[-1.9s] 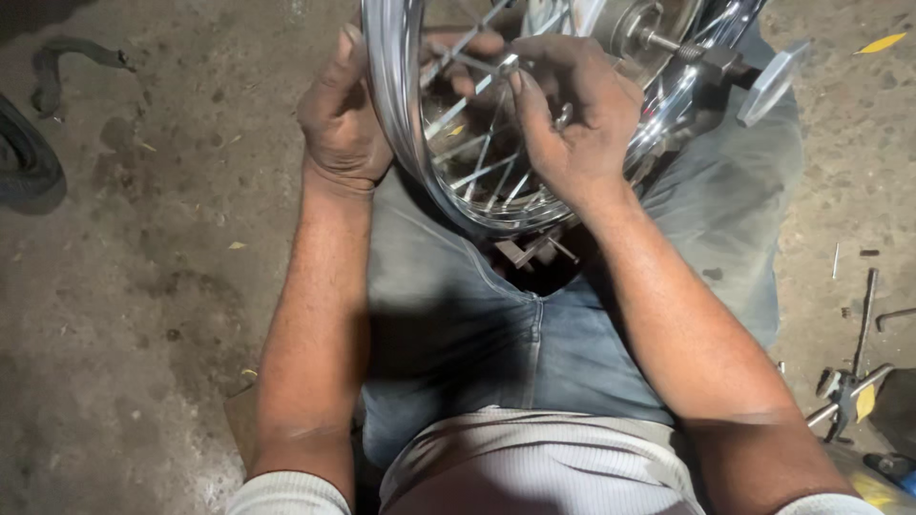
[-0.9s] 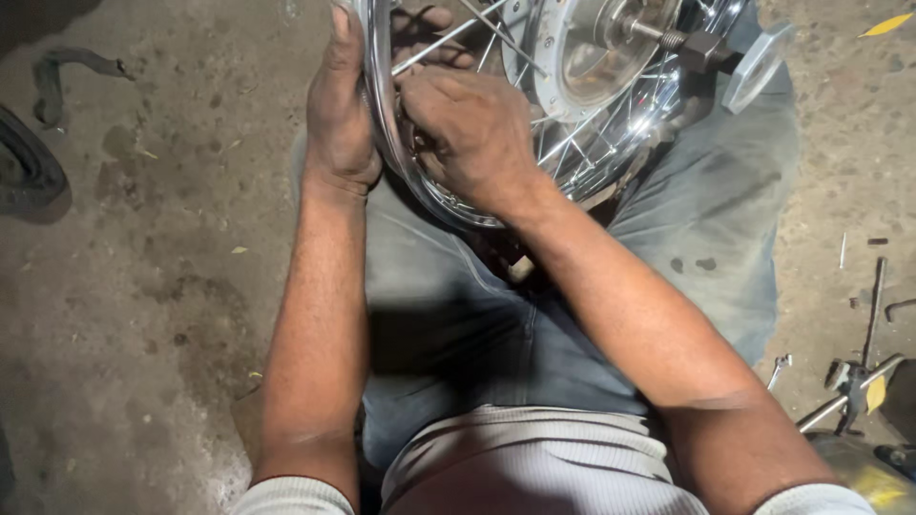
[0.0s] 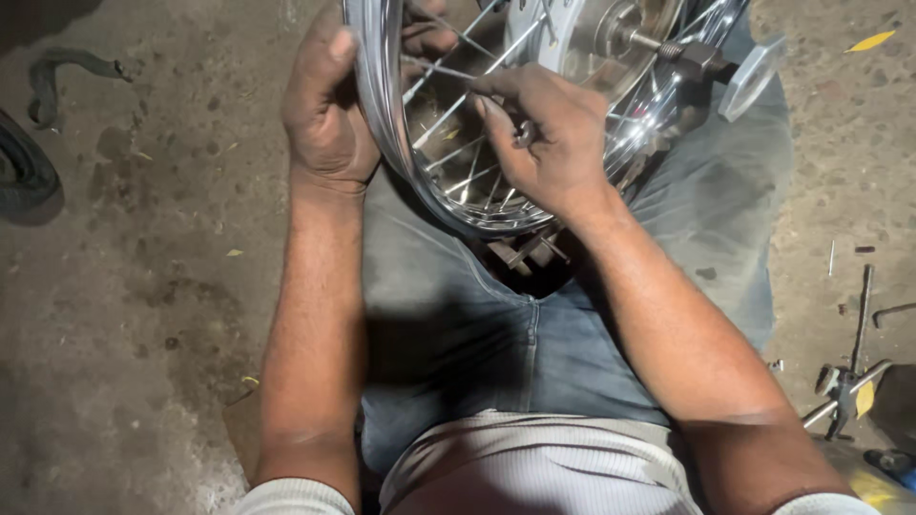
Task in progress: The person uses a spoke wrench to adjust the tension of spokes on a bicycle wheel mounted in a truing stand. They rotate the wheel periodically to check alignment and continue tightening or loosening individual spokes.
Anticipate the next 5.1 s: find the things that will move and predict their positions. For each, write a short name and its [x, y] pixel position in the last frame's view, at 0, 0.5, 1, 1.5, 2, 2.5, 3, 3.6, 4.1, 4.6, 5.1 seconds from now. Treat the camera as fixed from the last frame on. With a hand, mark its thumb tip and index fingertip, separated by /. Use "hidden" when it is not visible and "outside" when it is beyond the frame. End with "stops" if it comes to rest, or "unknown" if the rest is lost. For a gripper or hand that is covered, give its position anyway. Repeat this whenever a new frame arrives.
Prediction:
small metal spoke wrench: [524, 133] [520, 130] [526, 123] [533, 117] [499, 149] [509, 135] [527, 121] [522, 126] [528, 119] [535, 112] [523, 129]
left hand: [339, 39]/outside [359, 28]/[432, 22] [364, 29]/[441, 38] [297, 19]/outside [326, 23]/[432, 5] [347, 29]/[432, 25] [328, 39]/[434, 24] [332, 34]/[424, 31] [339, 44]/[439, 42] [339, 17]/[430, 50] [299, 50]/[406, 14]
right hand: [480, 98]/[482, 80] [481, 101]/[481, 86] [416, 130]/[427, 129] [483, 71]/[487, 59] [461, 124]/[464, 110] [467, 112]/[473, 97] [480, 90]/[484, 76] [481, 98]/[481, 83] [405, 126]/[409, 107] [485, 88]/[491, 72] [470, 101]/[478, 88]

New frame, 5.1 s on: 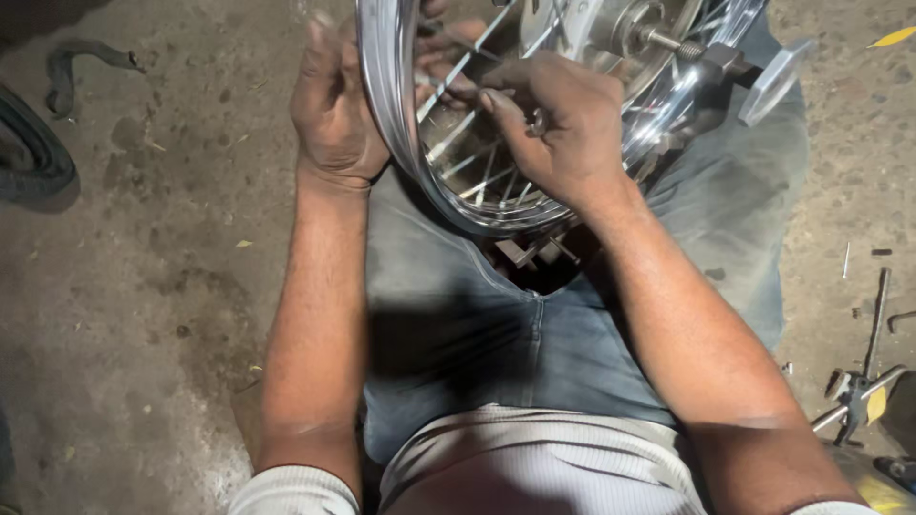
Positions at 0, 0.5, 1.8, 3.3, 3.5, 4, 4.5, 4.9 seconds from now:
chrome spoked wheel: [558, 60] [561, 56] [566, 47] [563, 34] [567, 38] outside outside outside
small metal spoke wrench: [537, 122] [542, 117] hidden [541, 114] [554, 111] [598, 95] [734, 38] [825, 3]
left hand: [306, 33]/outside [341, 13]/outside [291, 24]/outside [297, 39]/outside [300, 40]/outside [351, 82]/[362, 66] [360, 53]/[345, 7] [296, 5]/outside
right hand: [483, 90]/[492, 77] [497, 86]/[500, 69] [450, 156]/[431, 128] [497, 91]/[508, 82] [498, 88]/[511, 76] [551, 51]/[558, 49] outside/[694, 3] outside

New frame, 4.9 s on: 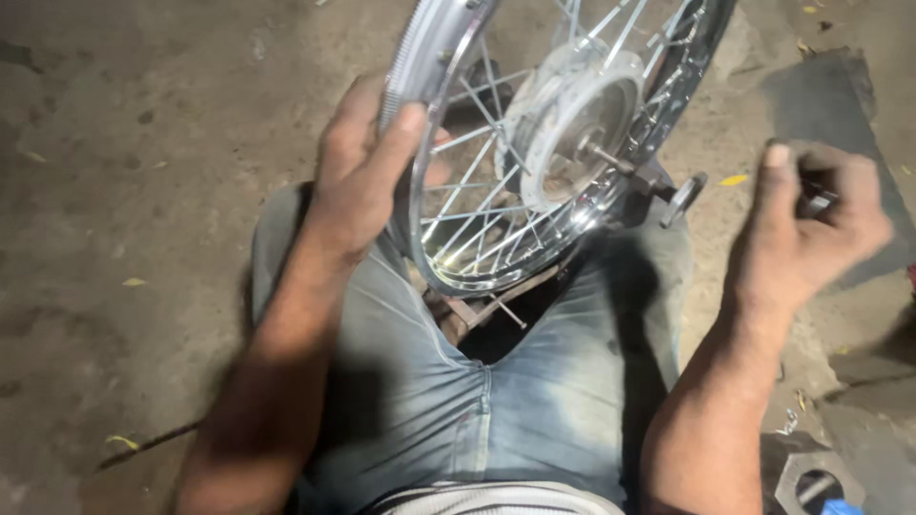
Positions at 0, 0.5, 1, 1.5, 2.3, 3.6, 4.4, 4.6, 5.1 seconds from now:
chrome spoked wheel: [558, 129] [594, 119] [636, 91] [641, 64] [670, 104] [670, 131] [625, 103] [618, 78] [607, 112]
small metal spoke wrench: [816, 200] [771, 217] [738, 229] [714, 237] hidden hidden [750, 202] [741, 199] [740, 204]
left hand: [417, 99]/[420, 75] [521, 255]/[510, 224] [587, 156]/[603, 120] [542, 179]/[563, 163] [515, 265]/[497, 273] [515, 289]/[485, 284] [540, 226]/[537, 199] [555, 185]/[563, 120] [539, 228]/[538, 196]
right hand: [772, 146]/[776, 159] [731, 158]/[729, 168] [735, 172]/[743, 175] [701, 235]/[693, 240] [744, 197]/[778, 183] [715, 154]/[721, 163] [728, 179]/[727, 199] [719, 177]/[723, 201] [718, 182]/[722, 203]

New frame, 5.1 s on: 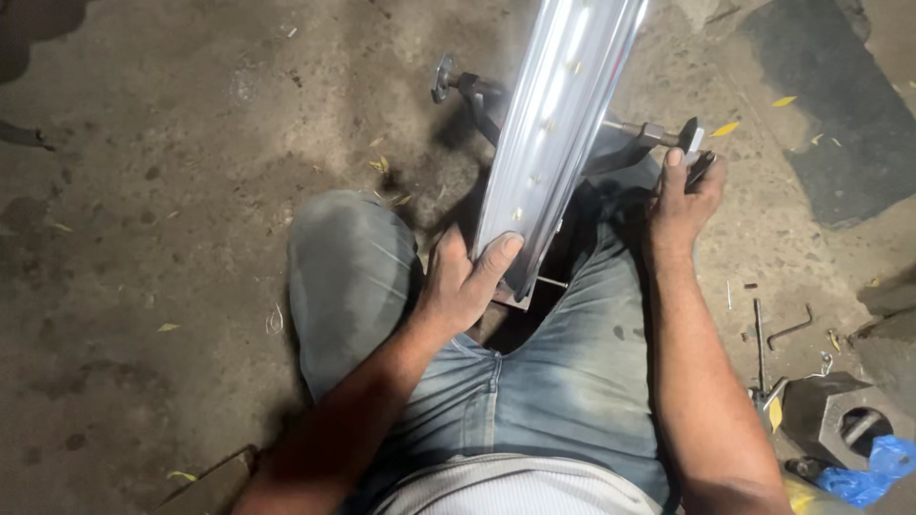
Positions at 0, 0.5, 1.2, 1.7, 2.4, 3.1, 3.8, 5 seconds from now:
chrome spoked wheel: [555, 122] [543, 126] [545, 133] [549, 137] [538, 139] [542, 144] [557, 124] [537, 102]
small metal spoke wrench: [698, 169] [696, 169] [702, 170] [701, 172] [694, 166] [696, 168] [718, 190] [563, 189]
left hand: [516, 238]/[510, 206] [506, 249]/[503, 265] [505, 252]/[494, 213] [514, 232]/[519, 210] [513, 244]/[520, 223] [508, 251]/[515, 235] [515, 197]/[516, 151] [489, 193]/[498, 177]
right hand: [675, 152]/[683, 170] [668, 153]/[678, 169] [673, 154]/[683, 167] [675, 153]/[681, 167] [671, 153]/[672, 167] [673, 155]/[673, 169] [742, 178]/[703, 182] [567, 166]/[582, 174]

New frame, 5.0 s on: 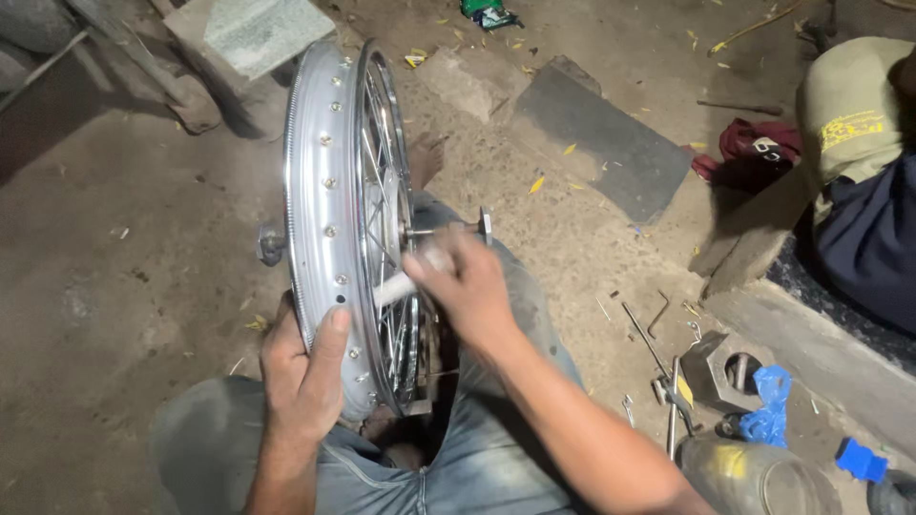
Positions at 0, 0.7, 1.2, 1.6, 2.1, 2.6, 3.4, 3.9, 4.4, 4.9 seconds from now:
chrome spoked wheel: [351, 229] [351, 238] [350, 248] [346, 236] [354, 230] [348, 237] [350, 246] [350, 234] [350, 239] [356, 239]
small metal spoke wrench: [404, 283] [390, 233] [398, 332] [416, 324] [379, 230] [386, 361] [391, 365] [404, 328] [391, 331] [399, 313]
left hand: [336, 313]/[344, 295] [334, 319]/[349, 293] [339, 316]/[323, 289] [337, 321]/[356, 317] [342, 329]/[362, 305] [340, 326]/[360, 310] [332, 334]/[344, 307] [342, 332]/[345, 312] stops
right hand: [398, 265]/[414, 266] [377, 245]/[377, 224] [391, 332]/[393, 322] [430, 326]/[418, 321] [365, 253]/[363, 223] [396, 372]/[413, 370] [391, 370]/[388, 360] [393, 337]/[390, 330] [392, 341]/[386, 322] [388, 317]/[382, 299]

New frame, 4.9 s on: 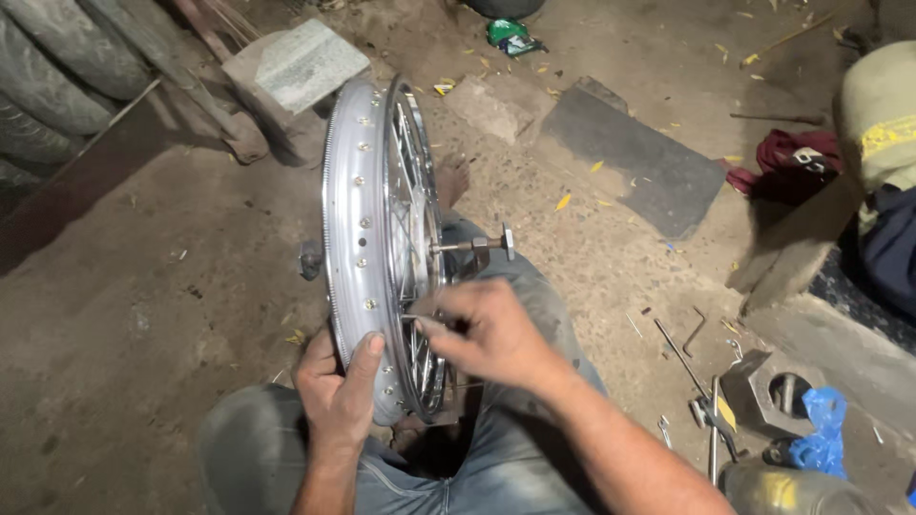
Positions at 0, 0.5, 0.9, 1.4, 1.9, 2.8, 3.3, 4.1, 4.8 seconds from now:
small metal spoke wrench: [424, 319] [434, 345] [416, 281] [413, 342] [411, 314] [413, 274] [421, 320] [416, 336] [418, 322]
right hand: [413, 323]/[407, 306] [420, 356]/[436, 350] [428, 301]/[427, 273] [410, 356]/[417, 343] [428, 323]/[441, 319] [421, 303]/[426, 277] [424, 330]/[448, 305] [419, 347]/[467, 358] [423, 330]/[441, 311]

